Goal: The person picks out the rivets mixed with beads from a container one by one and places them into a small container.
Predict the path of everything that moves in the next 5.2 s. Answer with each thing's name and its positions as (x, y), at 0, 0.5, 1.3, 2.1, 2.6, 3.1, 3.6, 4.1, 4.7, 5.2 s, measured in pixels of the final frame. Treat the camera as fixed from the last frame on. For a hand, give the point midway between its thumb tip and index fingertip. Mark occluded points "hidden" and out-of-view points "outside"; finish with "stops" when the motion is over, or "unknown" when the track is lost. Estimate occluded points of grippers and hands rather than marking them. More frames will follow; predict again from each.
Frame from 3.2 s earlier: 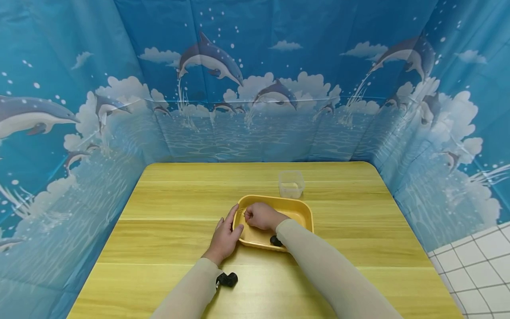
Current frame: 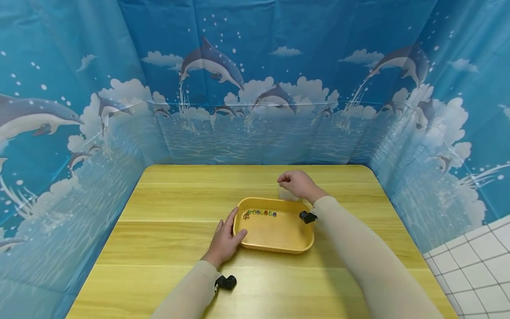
small copper rivet: (279, 183) (287, 179) (291, 179) hidden hidden hidden hidden hidden hidden hidden
right hand: (286, 184) (295, 180) (298, 179) (299, 178) (289, 180) (270, 193) (260, 207) (254, 215) (252, 221) (252, 220)

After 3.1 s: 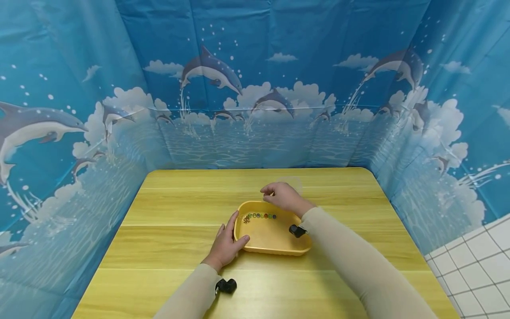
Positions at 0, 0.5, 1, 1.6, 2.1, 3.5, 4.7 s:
right hand: (269, 196) (259, 209) (254, 217) (252, 224) stops

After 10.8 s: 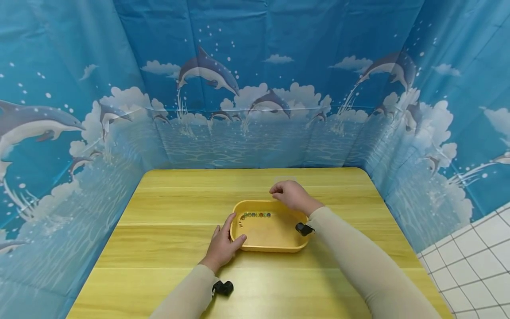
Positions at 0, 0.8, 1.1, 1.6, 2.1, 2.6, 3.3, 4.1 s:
small copper rivet: (271, 194) (279, 187) (284, 185) (287, 184) (289, 183) (290, 182) hidden hidden
right hand: (279, 195) (288, 187) (291, 186) (295, 184) (297, 184) stops

